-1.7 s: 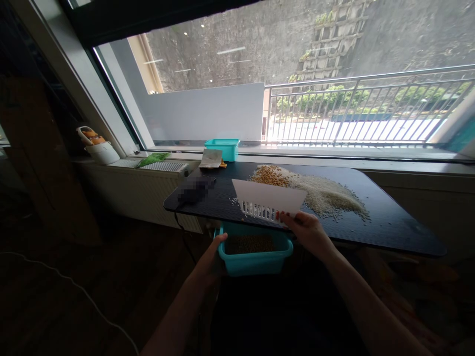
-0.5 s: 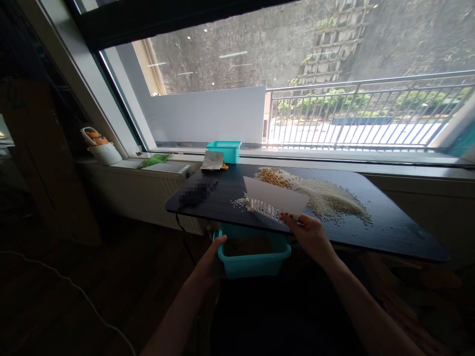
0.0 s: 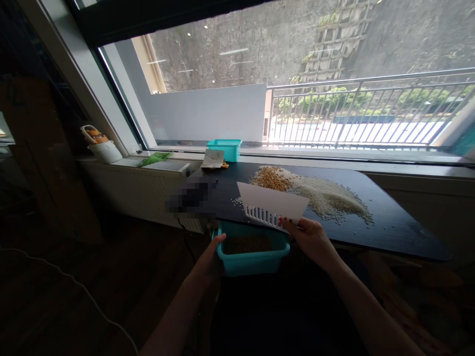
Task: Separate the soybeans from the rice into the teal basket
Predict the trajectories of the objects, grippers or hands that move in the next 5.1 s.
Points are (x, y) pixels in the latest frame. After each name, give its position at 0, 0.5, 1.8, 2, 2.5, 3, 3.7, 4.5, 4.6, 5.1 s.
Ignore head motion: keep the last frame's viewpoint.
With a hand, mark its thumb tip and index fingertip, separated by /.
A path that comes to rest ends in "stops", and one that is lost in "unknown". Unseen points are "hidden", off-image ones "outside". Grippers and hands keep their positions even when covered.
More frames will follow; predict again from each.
white slotted plastic divider: (271, 206) (286, 193) (281, 202) (282, 202) (283, 194) (282, 196) (280, 202) (275, 207) (282, 203) (244, 211)
teal plastic basket: (252, 250) (253, 252) (254, 251) (255, 251) (254, 251) (254, 250) (254, 250) (250, 249) (249, 249) (231, 248)
left hand: (225, 233)/(235, 236) (227, 234)/(236, 236) (227, 234)/(238, 236) (227, 234)/(236, 236) (227, 234)/(236, 236) (227, 233)/(238, 237) (227, 234)/(238, 236) (224, 233)/(233, 235) (224, 233)/(233, 234) (209, 235)/(217, 234)
right hand: (281, 220)/(278, 224) (293, 207)/(290, 211) (290, 217)/(288, 221) (292, 215)/(289, 220) (290, 208)/(287, 212) (290, 208)/(287, 214) (289, 213)/(287, 219) (279, 223)/(277, 225) (284, 222)/(282, 223) (257, 222)/(255, 224)

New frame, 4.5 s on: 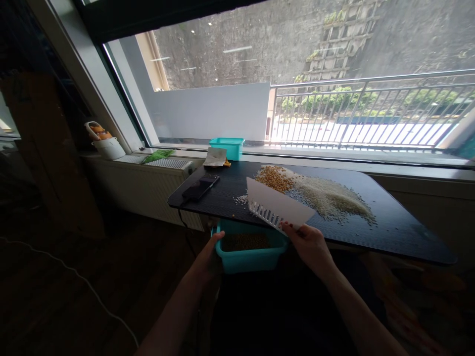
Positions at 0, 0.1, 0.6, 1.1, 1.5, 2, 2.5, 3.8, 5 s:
white slotted plastic divider: (277, 207) (284, 202) (246, 210) (274, 186) (265, 194) (273, 199) (274, 200) (260, 196) (262, 201)
teal plastic basket: (251, 248) (250, 248) (232, 246) (253, 250) (255, 251) (255, 250) (254, 251) (249, 249) (244, 248)
left hand: (225, 232)/(235, 233) (225, 232)/(235, 233) (210, 233)/(218, 233) (226, 233)/(235, 235) (228, 233)/(237, 236) (228, 232)/(237, 235) (228, 232)/(236, 235) (223, 233)/(232, 234) (221, 232)/(229, 233)
right hand: (281, 223)/(279, 224) (286, 222)/(284, 223) (260, 221)/(257, 224) (283, 199)/(282, 203) (275, 201)/(275, 206) (283, 210)/(283, 215) (284, 211)/(283, 215) (271, 205)/(272, 212) (272, 212)/(272, 217)

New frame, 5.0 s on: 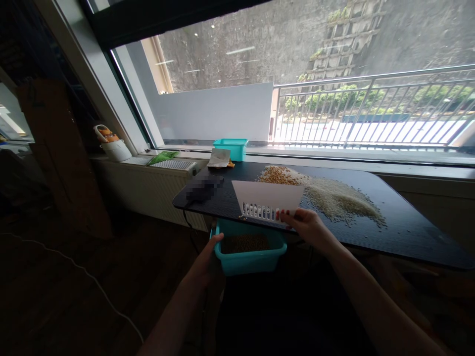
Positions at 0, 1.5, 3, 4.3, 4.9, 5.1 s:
white slotted plastic divider: (267, 202) (286, 203) (280, 206) (300, 199) (300, 203) (298, 204)
teal plastic basket: (249, 249) (256, 256) (253, 253) (265, 258) stops
left hand: (225, 233)/(234, 234) (229, 239)/(238, 240) (228, 237)/(234, 237) (237, 239)/(244, 240) stops
right hand: (278, 213)/(277, 218) (293, 219)/(290, 221) (288, 222)/(286, 226) (304, 214)/(302, 218) (308, 218)/(303, 221) (306, 219)/(301, 222)

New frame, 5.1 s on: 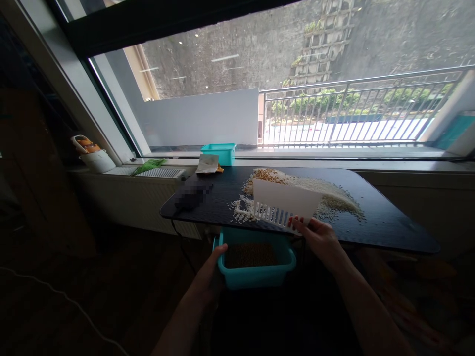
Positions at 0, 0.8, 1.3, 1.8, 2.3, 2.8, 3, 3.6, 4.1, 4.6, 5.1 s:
white slotted plastic divider: (284, 205) (279, 205) (272, 211) (295, 196) (296, 195) (292, 196) (289, 196) (288, 198) stops
left hand: (227, 244)/(235, 244) (227, 244)/(235, 244) (226, 244)/(234, 245) (225, 244)/(234, 245) (229, 245)/(237, 247) (232, 246)/(241, 247) (236, 245)/(243, 246) stops
right hand: (292, 218)/(289, 222) (288, 220)/(284, 224) (283, 224)/(280, 227) (296, 213)/(293, 214) (299, 205)/(297, 210) (298, 206)/(295, 211) (296, 206)/(294, 211) (296, 208)/(294, 213) (294, 206)/(292, 213) (299, 206)/(295, 211) (298, 207)/(297, 214)

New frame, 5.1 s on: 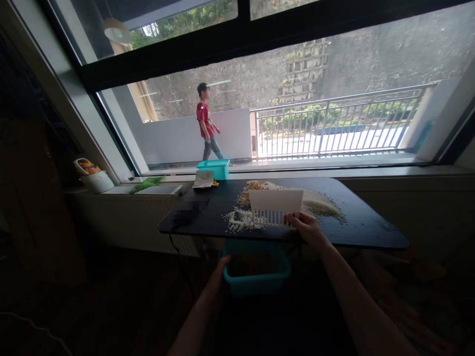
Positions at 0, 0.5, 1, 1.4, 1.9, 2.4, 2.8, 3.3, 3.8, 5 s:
white slotted plastic divider: (275, 208) (274, 208) (274, 207) (271, 205) (271, 206) (271, 206) (270, 208) (266, 207) (264, 210) (273, 211)
right hand: (286, 214)/(286, 221) (285, 215)/(285, 223) (283, 213)/(281, 219) (281, 211)/(279, 217) (282, 213)/(280, 220) (283, 214)/(282, 220) (282, 215)/(280, 221) (278, 215)/(276, 221) (276, 218)/(274, 223) (285, 218)/(284, 226)

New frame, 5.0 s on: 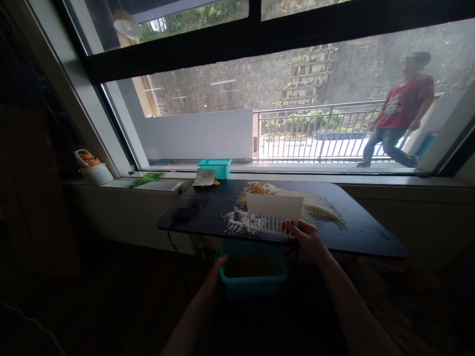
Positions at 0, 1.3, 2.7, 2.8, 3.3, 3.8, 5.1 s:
white slotted plastic divider: (273, 213) (283, 221) (279, 222) (276, 226) (279, 215) (250, 217) (246, 221)
right hand: (285, 221)/(283, 228) (289, 232)/(289, 240) (282, 238)/(281, 241) (281, 242)/(279, 246) (280, 233)/(277, 232) (254, 234)/(251, 240) (252, 237)/(250, 246)

